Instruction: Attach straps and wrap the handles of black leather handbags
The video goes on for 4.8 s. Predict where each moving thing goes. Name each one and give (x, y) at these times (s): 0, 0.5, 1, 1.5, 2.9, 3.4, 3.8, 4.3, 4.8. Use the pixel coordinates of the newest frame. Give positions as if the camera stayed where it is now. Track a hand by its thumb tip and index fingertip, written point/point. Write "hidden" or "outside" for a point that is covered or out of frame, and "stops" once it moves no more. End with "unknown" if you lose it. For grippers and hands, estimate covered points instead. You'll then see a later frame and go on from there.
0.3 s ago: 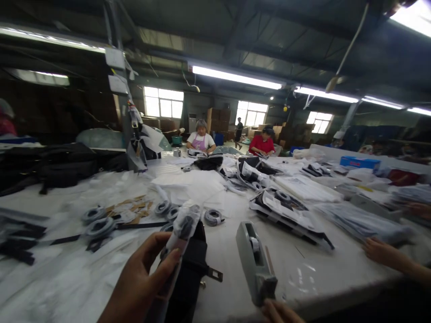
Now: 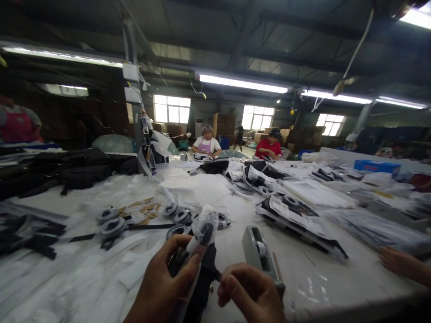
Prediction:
black handbag with wrapped handle: (197, 276) (198, 278) (199, 268) (204, 276) (215, 235) (215, 235) (213, 241) (202, 280) (202, 280)
brown hang tag with string: hidden hidden hidden hidden (150, 210) (151, 207) (150, 199) (171, 261) (197, 268)
left hand: (200, 251)/(195, 247) (202, 259)/(200, 252) (196, 249)/(195, 242) (196, 255)/(194, 232) (160, 207)/(159, 204) (157, 197)/(157, 195) (154, 172)/(156, 173) (182, 200)/(185, 200) (194, 236)/(196, 229)
right hand: (226, 276)/(221, 289) (199, 256)/(202, 272) (214, 239)/(211, 251) (208, 234)/(223, 209) unknown

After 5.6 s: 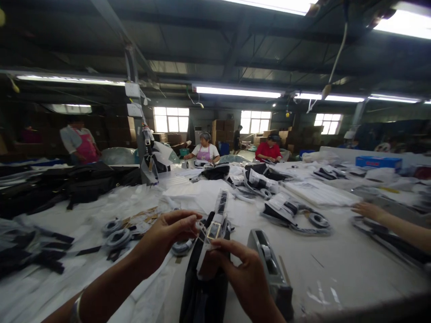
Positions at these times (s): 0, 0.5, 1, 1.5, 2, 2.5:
black handbag with wrapped handle: (207, 274) (207, 274) (207, 274) (200, 267) (195, 265) (184, 266)
brown hang tag with string: (211, 260) (220, 276) (232, 285) (230, 295) (213, 261) (207, 259)
left hand: (196, 217)/(200, 218) (223, 239)/(227, 236) (200, 247)/(202, 245) (203, 251)/(207, 253) (189, 259)/(193, 243) (200, 262)/(199, 240)
right hand: (214, 253)/(211, 245) (219, 265)/(217, 237) (226, 262)/(224, 270) (215, 260)/(211, 258) (236, 266)/(221, 255) (209, 255)/(205, 261)

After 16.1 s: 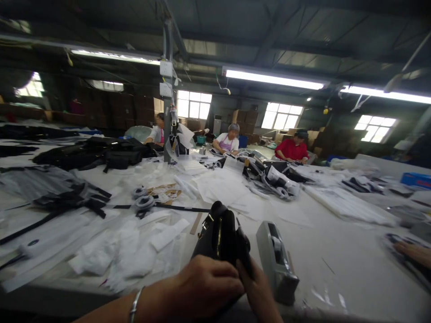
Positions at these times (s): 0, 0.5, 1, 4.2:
black handbag with gold clasp: (221, 247) (216, 242) (216, 231) (159, 232)
left hand: (232, 287)/(242, 289) (205, 254)/(208, 253) (227, 245)/(235, 242) unknown
right hand: (237, 257)/(234, 250) (222, 221)/(219, 213) (248, 238)/(251, 223) unknown

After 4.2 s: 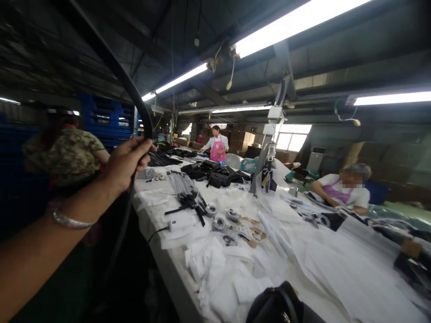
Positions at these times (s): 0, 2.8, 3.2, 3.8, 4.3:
long black leather strap: (145, 130) (160, 169) (156, 175) stops
bundle of plastic-sleeved straps: (187, 193) (187, 193) (187, 202) (184, 208) (179, 207)
left hand: (154, 144)/(152, 146) (161, 149)/(161, 150) (172, 178)/(172, 180) (180, 180)/(181, 185) unknown

